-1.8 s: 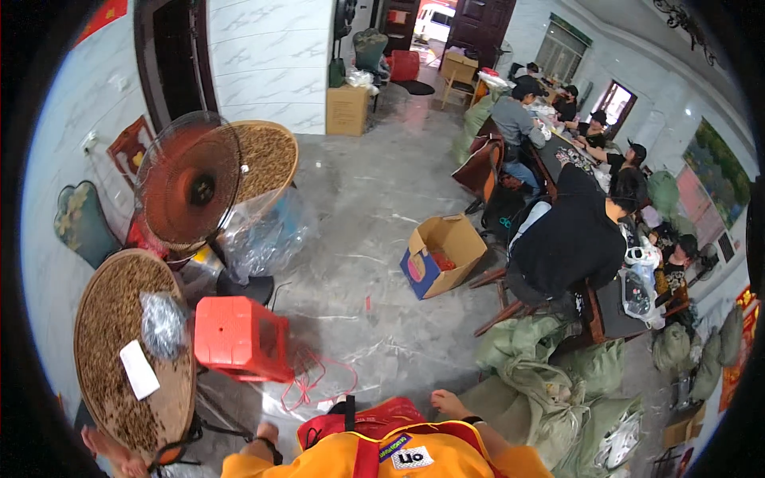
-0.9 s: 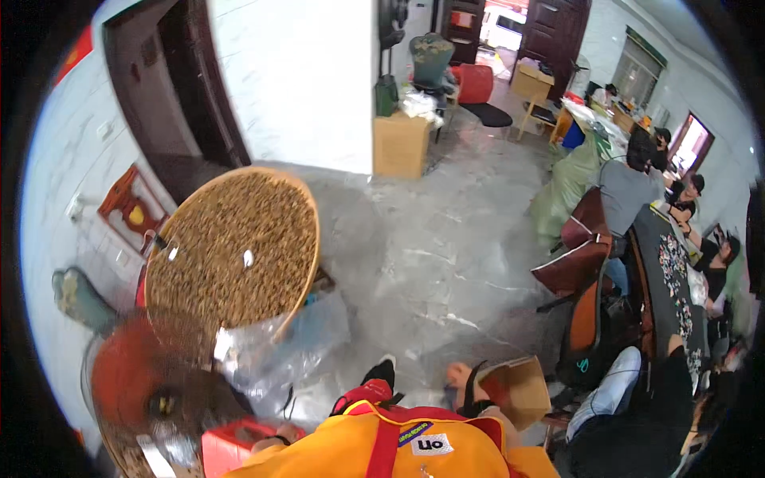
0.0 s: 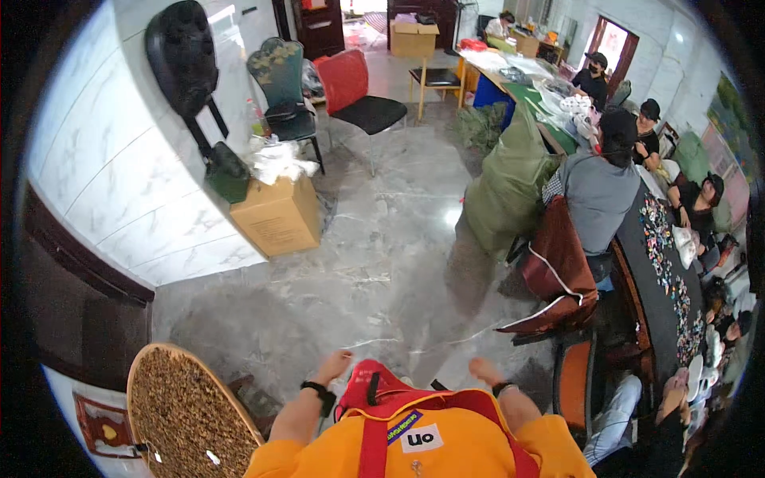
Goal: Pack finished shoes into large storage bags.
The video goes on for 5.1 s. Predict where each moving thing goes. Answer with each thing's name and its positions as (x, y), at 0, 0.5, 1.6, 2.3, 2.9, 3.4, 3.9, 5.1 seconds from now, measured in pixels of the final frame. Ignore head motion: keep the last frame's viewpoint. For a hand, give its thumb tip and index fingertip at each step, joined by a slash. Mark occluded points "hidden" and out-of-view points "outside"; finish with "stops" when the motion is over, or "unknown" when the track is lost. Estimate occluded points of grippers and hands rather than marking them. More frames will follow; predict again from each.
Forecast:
green woven sack: (475, 127) (475, 127) (475, 127) (475, 127) (462, 136) (447, 102) (440, 93) (470, 86)
left hand: (347, 363)/(348, 359) (307, 276)/(305, 278) (390, 132)/(389, 136) (438, 120)/(434, 123) (435, 122)/(435, 122) (424, 109)/(423, 117) (441, 99)/(446, 101) (455, 84)/(455, 88)
right hand: (466, 369)/(468, 371) (463, 293)/(462, 297) (475, 127)/(474, 130) (475, 119)/(476, 123) (476, 145)/(471, 150) (434, 111)/(433, 117) (459, 111)/(454, 113) (482, 93)/(486, 93)

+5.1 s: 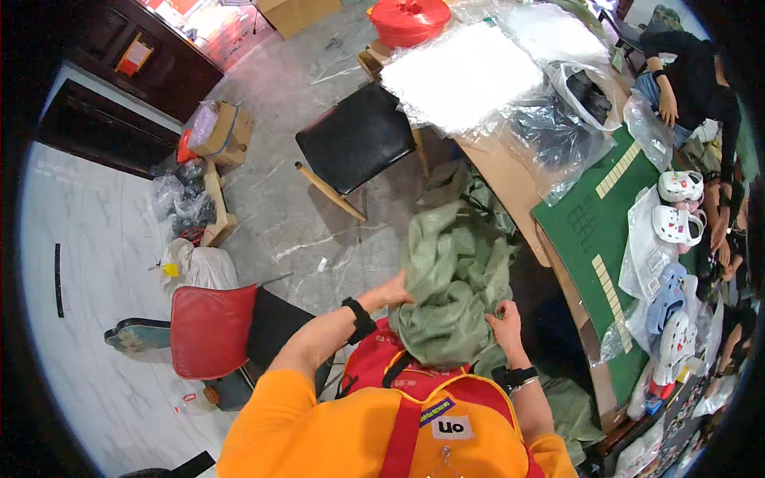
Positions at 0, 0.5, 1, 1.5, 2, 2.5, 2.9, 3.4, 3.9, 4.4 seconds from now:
green woven sack: (454, 284) (409, 229) (327, 175) (300, 177) (332, 175) (347, 150) (339, 130) (341, 145) stops
left hand: (409, 288)/(414, 270) (318, 210)/(321, 204) (325, 157)/(337, 172) (250, 157)/(263, 144) (276, 171)/(279, 164) (296, 143)/(295, 142) (302, 129)/(301, 131) (300, 150)/(298, 152) (279, 198)/(281, 196) (299, 197)/(299, 196)
right hand: (489, 316)/(500, 308) (476, 272)/(476, 275) (441, 260)/(444, 258) (410, 229)/(407, 225) (420, 176)/(420, 178) (424, 121)/(425, 125) (428, 108)/(419, 109) (432, 136)/(432, 142) (423, 143)/(422, 144) (412, 142)/(413, 138)

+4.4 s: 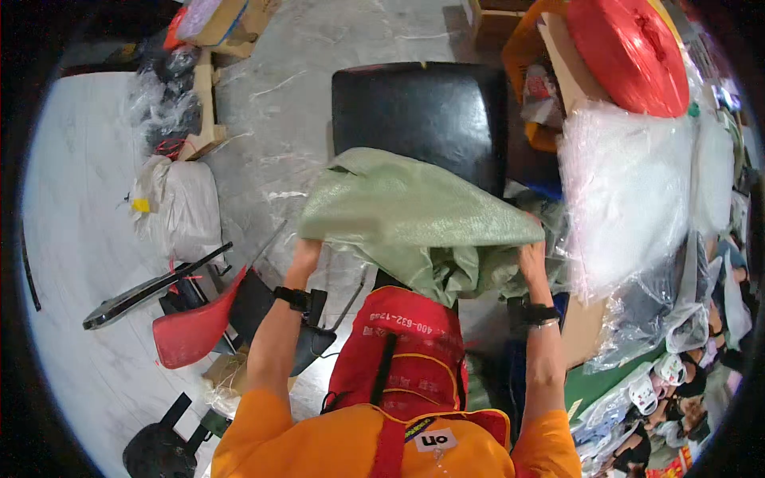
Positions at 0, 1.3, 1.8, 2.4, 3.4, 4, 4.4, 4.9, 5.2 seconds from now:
green woven sack: (421, 221) (472, 224) (514, 285) (534, 285) (560, 331) (600, 430) stops
bagged black clogs with charms: (690, 313) (690, 313) (690, 313) (690, 313) (690, 313) (690, 313) (686, 311) (700, 354) (667, 416)
left hand: (324, 226)/(323, 214) (435, 253)/(443, 243) (444, 290)/(451, 276) (441, 280)/(450, 266) (510, 195)/(530, 176) (607, 345)/(612, 336) (690, 301)/(699, 278) (724, 357)/(725, 355) unknown
right hand: (522, 231)/(524, 215) (504, 279)/(505, 275) (550, 321)/(554, 313) (547, 322)/(569, 314) (513, 276)/(527, 255) (543, 394)/(552, 382) (553, 392)/(558, 385) (589, 398)/(595, 389) (633, 442)/(642, 444)

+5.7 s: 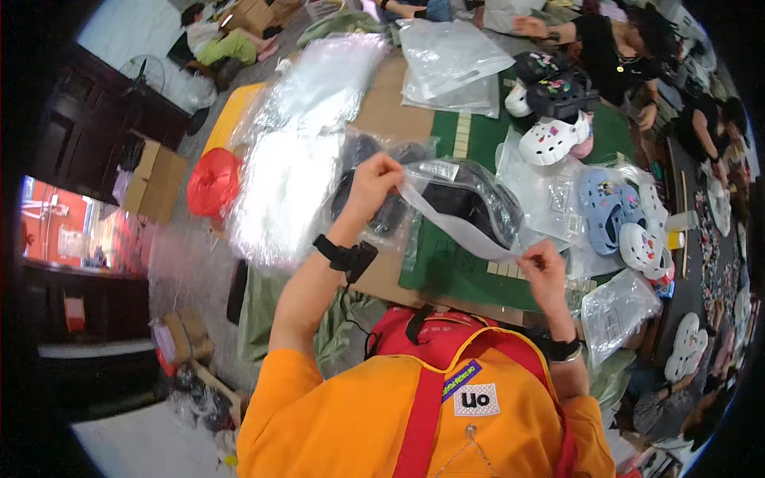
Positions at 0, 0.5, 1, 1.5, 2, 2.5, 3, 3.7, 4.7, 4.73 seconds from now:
green woven sack: (273, 313) (273, 313) (273, 313) (273, 313) (273, 313) (273, 313) (273, 313) (239, 305) (270, 300) (275, 296)
bagged black clogs with charms: (464, 209) (456, 233) (455, 235) (452, 233) (464, 227) (375, 281) (292, 335) (316, 320) hidden hidden
left hand: (402, 176)/(400, 175) (386, 239)/(386, 246) (395, 237)/(401, 243) (417, 263)/(416, 268) (447, 266)/(449, 269) (336, 329)/(344, 328) (285, 363)/(291, 362) (311, 320)/(318, 320) (301, 349)/(299, 343) (305, 337)/(304, 332)
right hand: (520, 262)/(525, 254) (475, 305)/(473, 316) (469, 305)/(465, 311) (462, 305)/(463, 309) (464, 300)/(464, 303) (372, 361)/(373, 353) (344, 324)/(350, 324) (346, 315)/(347, 317) (337, 299)/(335, 299) (342, 297)/(341, 295)

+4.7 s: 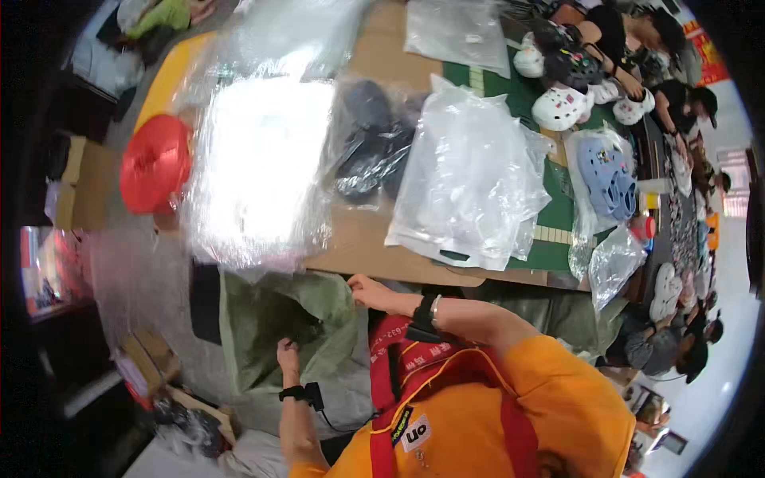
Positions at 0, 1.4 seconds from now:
green woven sack: (290, 325) (292, 344)
stack of frosted plastic bags: (469, 177) (495, 181)
left hand: (292, 344)/(288, 338) (468, 208)/(445, 205)
right hand: (351, 293)/(346, 290) (521, 216)/(515, 215)

